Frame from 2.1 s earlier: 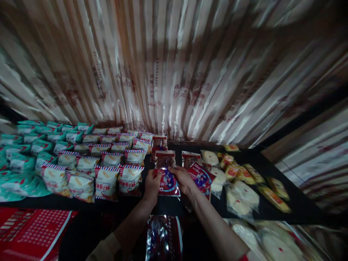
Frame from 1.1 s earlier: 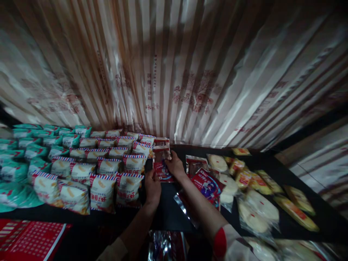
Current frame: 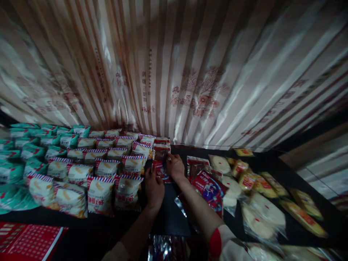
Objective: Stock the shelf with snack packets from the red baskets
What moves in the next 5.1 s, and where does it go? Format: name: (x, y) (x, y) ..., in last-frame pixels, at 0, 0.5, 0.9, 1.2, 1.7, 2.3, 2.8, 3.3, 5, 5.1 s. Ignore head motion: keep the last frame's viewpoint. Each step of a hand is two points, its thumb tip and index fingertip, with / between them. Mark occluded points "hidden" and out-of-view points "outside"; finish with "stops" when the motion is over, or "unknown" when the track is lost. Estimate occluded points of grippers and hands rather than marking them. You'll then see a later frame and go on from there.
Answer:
red and clear snack packet: hidden hidden hidden hidden hidden hidden (144, 260) (146, 255) outside outside
left hand: (156, 178)/(156, 169) (164, 182)/(167, 170) (164, 180)/(164, 169) (164, 179)/(164, 166) (163, 178)/(161, 166) (161, 250)/(170, 249) unknown
right hand: (168, 160)/(167, 155) (169, 160)/(167, 155) (169, 159)/(168, 154) (161, 158)/(160, 151) (161, 159)/(159, 152) (157, 222)/(151, 215) outside/(143, 248) (142, 260)/(140, 252) outside outside

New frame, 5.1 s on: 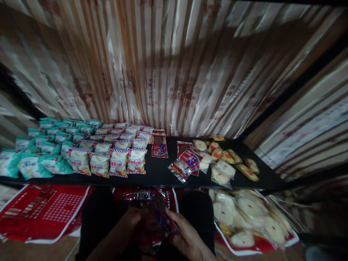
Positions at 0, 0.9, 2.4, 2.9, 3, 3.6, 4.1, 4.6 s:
red and clear snack packet: (156, 218) (167, 203) (164, 153) (166, 160) (166, 163) (170, 175) (164, 175) (162, 166)
left hand: (153, 208)/(152, 228) (165, 191)/(167, 199) (163, 168)/(165, 158) (161, 169)/(161, 156) (159, 171)/(159, 160) (158, 176)/(163, 175) (155, 171)/(157, 174) (157, 166)/(153, 156)
right hand: (167, 209)/(163, 214) (168, 187)/(164, 191) unknown

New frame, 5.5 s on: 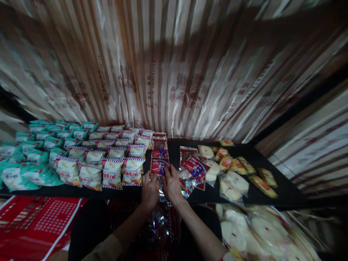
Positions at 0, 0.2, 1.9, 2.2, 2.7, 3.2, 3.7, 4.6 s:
red and clear snack packet: (160, 176) (160, 176) (157, 183) stops
red and clear snack packet: hidden hidden (152, 223) (151, 224) (151, 235) (158, 226) (162, 226) (167, 203)
right hand: (166, 178)/(165, 169) (165, 178)/(164, 169) (153, 231)/(150, 226) (158, 234)/(151, 225) (153, 247)/(148, 227) (167, 228)/(163, 229) (170, 224)/(167, 228) (173, 200)/(172, 194)

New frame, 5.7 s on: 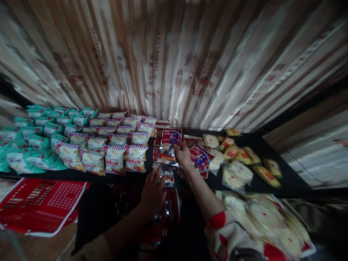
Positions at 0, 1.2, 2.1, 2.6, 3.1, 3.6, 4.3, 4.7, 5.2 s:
red and clear snack packet: (170, 146) (163, 148) stops
right hand: (174, 144)/(175, 142) (168, 146)/(172, 140) (168, 147)/(167, 142) (154, 153)/(155, 145) (157, 149)/(156, 143) (156, 148)/(155, 138) (157, 148)/(156, 140) stops

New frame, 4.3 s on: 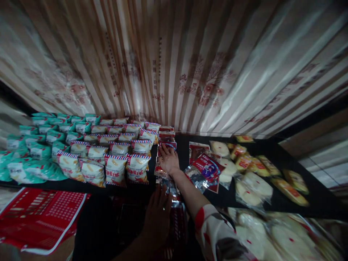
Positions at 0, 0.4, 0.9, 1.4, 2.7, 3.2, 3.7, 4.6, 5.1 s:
red and clear snack packet: hidden hidden hidden hidden hidden hidden hidden (148, 219) (145, 227)
left hand: (168, 208)/(172, 195) (167, 209)/(172, 195) (165, 208)/(172, 195) (168, 212)/(172, 194) (166, 209)/(169, 189) stops
right hand: (160, 157)/(159, 148) (160, 157)/(159, 148) (160, 156)/(159, 150) (173, 182)/(168, 173) (160, 128)/(153, 128) unknown

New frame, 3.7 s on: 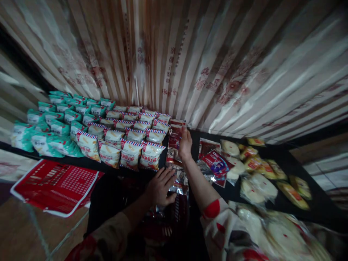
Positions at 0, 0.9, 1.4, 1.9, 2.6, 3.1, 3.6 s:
red and clear snack packet: hidden (154, 202) (151, 208) (157, 212) (179, 212) (210, 211) (190, 164)
right hand: (185, 129)/(180, 127) (155, 215)/(152, 213) (154, 223)/(153, 201) (157, 215)/(156, 216) (186, 216)/(180, 210) (217, 223)/(212, 213) (197, 167)/(193, 166)

